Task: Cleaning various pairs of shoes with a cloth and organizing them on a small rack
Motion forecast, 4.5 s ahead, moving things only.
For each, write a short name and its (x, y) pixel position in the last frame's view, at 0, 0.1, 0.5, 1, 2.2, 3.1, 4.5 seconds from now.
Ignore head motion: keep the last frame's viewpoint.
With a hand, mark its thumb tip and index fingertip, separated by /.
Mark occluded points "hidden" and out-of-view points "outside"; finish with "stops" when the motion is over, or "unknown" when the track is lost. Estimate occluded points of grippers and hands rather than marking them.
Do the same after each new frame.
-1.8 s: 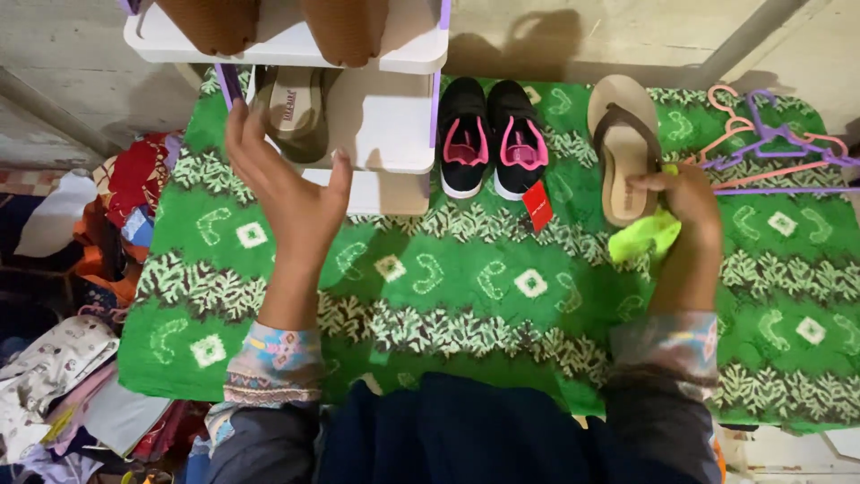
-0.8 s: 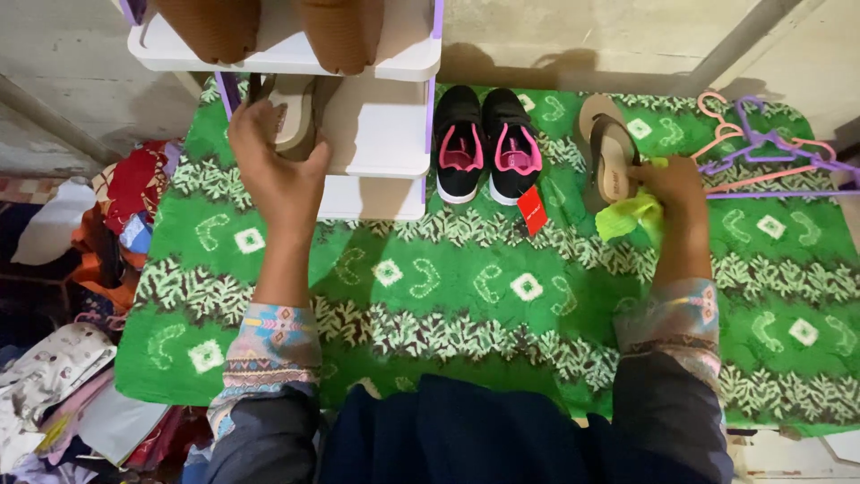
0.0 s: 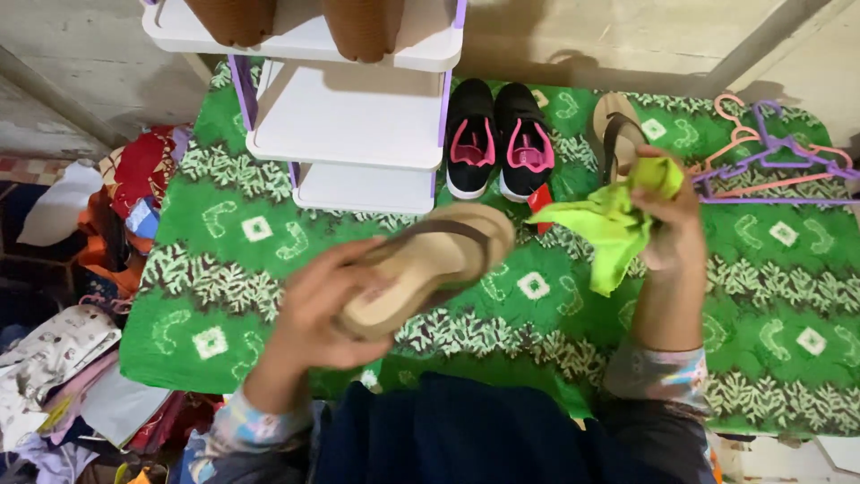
lime green cloth: (611, 222) (596, 219) (498, 249) (518, 228) (522, 287) (647, 245) (589, 208)
beige flip-flop with brown straps: (427, 269) (461, 261) (470, 272) (470, 248) (473, 239) (597, 192) (574, 145)
left hand: (388, 335)/(379, 278) (424, 316)/(424, 265) (448, 290)/(460, 281) (441, 291)/(447, 253) (461, 277)/(431, 245) (474, 309)/(471, 285) (428, 253)/(422, 241)
right hand: (636, 195)/(642, 151) (607, 201)/(626, 148) (507, 243)/(494, 221) (535, 235)/(515, 202) (493, 257)/(514, 267) (635, 202)/(630, 207) (563, 193)/(591, 191)

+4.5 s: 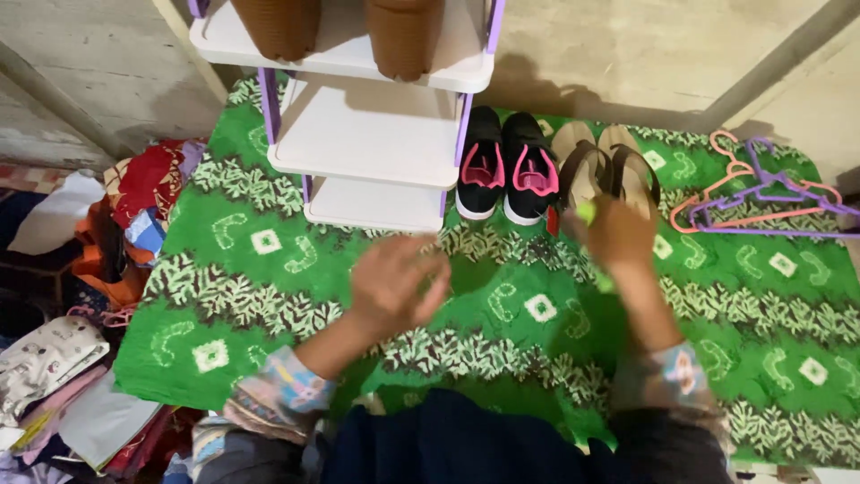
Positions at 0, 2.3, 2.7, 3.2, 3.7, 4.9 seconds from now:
lime green cloth: (591, 229) (545, 233) (548, 229) (544, 235) (541, 237) (524, 262)
brown loafer with metal buckle: (404, 38) (383, 24) (344, 119) (383, 308) (390, 246) (388, 196)
brown loafer with metal buckle: (278, 28) hidden (178, 101) (283, 291) (326, 241) (336, 190)
left hand: (441, 266)/(436, 254) (374, 39)/outside (343, 206)/(268, 205) (367, 420)/(316, 420) (392, 305)/(357, 296) (381, 220)/(381, 204)
right hand: (567, 214)/(593, 213) (507, 250)/(518, 241) (509, 249)/(520, 241) (507, 255)/(518, 245) (501, 252)/(514, 245) (508, 282)/(516, 235)

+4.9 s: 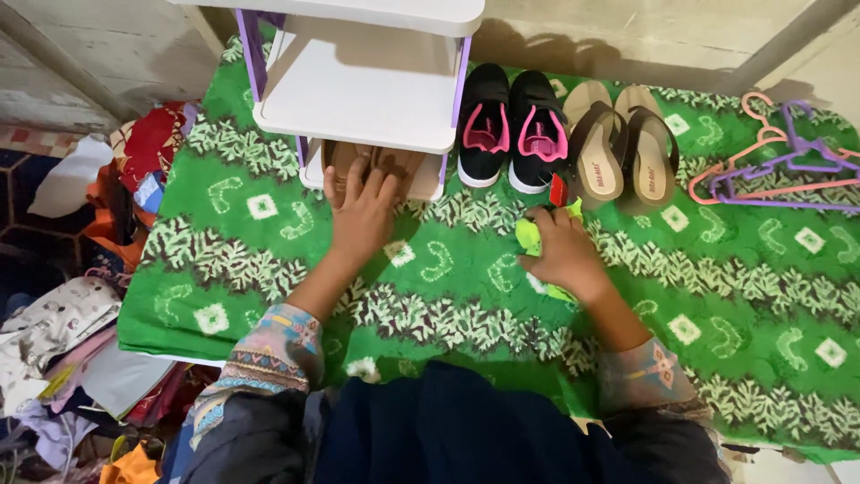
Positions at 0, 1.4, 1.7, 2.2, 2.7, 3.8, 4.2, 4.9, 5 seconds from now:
lime green cloth: (537, 242) (545, 247) (554, 244) (584, 230) (499, 258) (533, 216) (545, 213) (541, 254) (537, 257)
brown loafer with metal buckle: (398, 169) (490, 267) (488, 244) (499, 242) (526, 253) (504, 272) (484, 254) (482, 236) (482, 231)
left hand: (391, 195)/(391, 178) (456, 343)/(458, 330) (466, 307)/(459, 258) (468, 291)/(447, 242) (474, 313)/(491, 300) (453, 313)/(479, 285) (461, 307)/(457, 249) (460, 279)/(436, 231) (459, 274)/(435, 229)
right hand: (520, 262)/(531, 213) (529, 236)/(544, 203) (541, 228)/(557, 206) (576, 209)/(610, 195) (510, 275)/(492, 253) (535, 230)/(533, 211) (553, 229)/(549, 203) (548, 261)/(540, 239) (539, 264)/(536, 241)

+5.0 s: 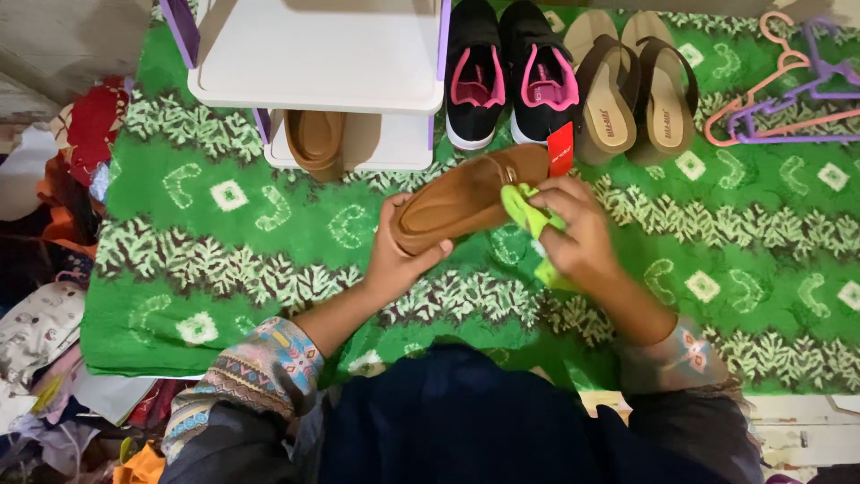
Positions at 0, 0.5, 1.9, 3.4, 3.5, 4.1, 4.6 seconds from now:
lime green cloth: (532, 223) (507, 216) (502, 239) (492, 234) (491, 234) (526, 241) (545, 244)
brown loafer with metal buckle: (470, 199) (465, 197) (496, 223) (492, 212) (491, 212) (495, 225) (509, 232)
left hand: (449, 249)/(419, 202) (439, 241)/(412, 192) (463, 309)/(468, 231) (468, 316)/(477, 238) (472, 314)/(477, 240) (468, 326)/(475, 278) (473, 333)/(487, 297)
right hand: (536, 231)/(531, 206) (518, 227)/(509, 207) (504, 264)/(503, 224) (493, 265)/(483, 229) (495, 270)/(484, 236) (514, 233)/(541, 224) (522, 242)/(557, 225)

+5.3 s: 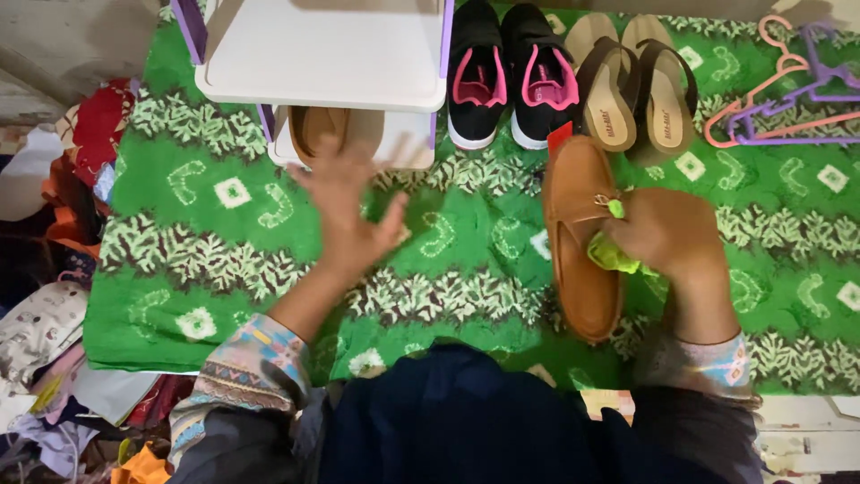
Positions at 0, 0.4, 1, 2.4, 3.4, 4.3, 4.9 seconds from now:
lime green cloth: (615, 247) (634, 240) (638, 217) (454, 282) (482, 253) (494, 222) (507, 229)
brown loafer with metal buckle: (318, 132) (320, 134) (319, 135) (477, 211) (478, 220) (481, 227) (485, 231)
left hand: (406, 200)/(381, 163) (349, 154)/(267, 111) (351, 157)/(278, 102) (457, 301)/(459, 238) (470, 316)/(454, 232) (473, 321)/(454, 238) (479, 328)/(469, 249)
right hand: (606, 224)/(628, 221) (623, 220)/(642, 219) (623, 212)/(630, 207) (473, 321)/(461, 289) (472, 286)/(472, 246) (475, 285)/(484, 246) (497, 273)/(487, 233)

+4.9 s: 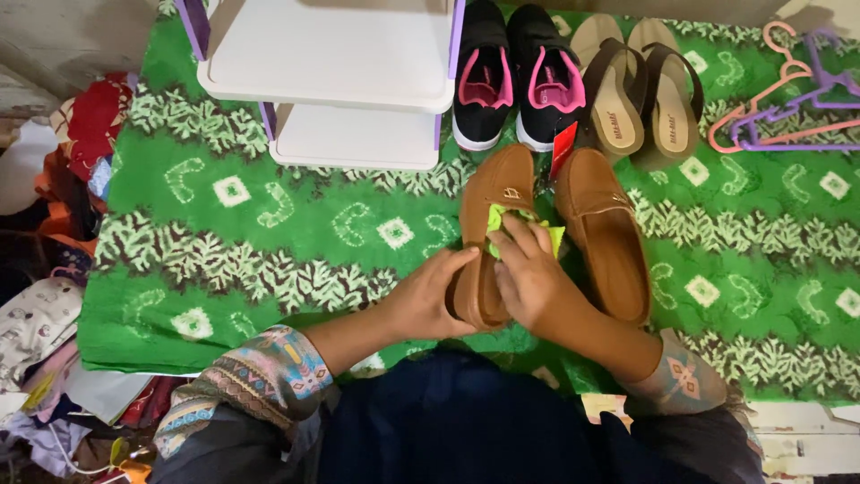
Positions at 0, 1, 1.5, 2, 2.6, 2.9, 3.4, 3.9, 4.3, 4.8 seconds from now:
lime green cloth: (513, 229) (510, 248) (506, 222) (499, 230) (500, 223) (484, 248) (527, 258) (509, 263) (532, 234) (520, 246)
brown loafer with metal buckle: (493, 231) (483, 222) (480, 221) (482, 223) (484, 222) (480, 232) (444, 211) (468, 244) (472, 242) (482, 232)
left hand: (484, 329)/(476, 249) (475, 325)/(468, 241) (476, 323)/(473, 248) (476, 324)/(473, 246) (481, 328)/(467, 225) (467, 283)/(448, 207) (423, 259)/(423, 197) (431, 273)/(459, 219) (431, 282)/(451, 208) (451, 286)/(442, 200)
right hand: (502, 273)/(493, 233) (505, 294)/(494, 273) (494, 268)/(489, 231) (493, 268)/(495, 217) (500, 256)/(496, 221) (492, 277)/(484, 254) (555, 276)/(556, 254) (521, 254)/(524, 226) (546, 229)/(554, 195) (543, 250)/(535, 226)

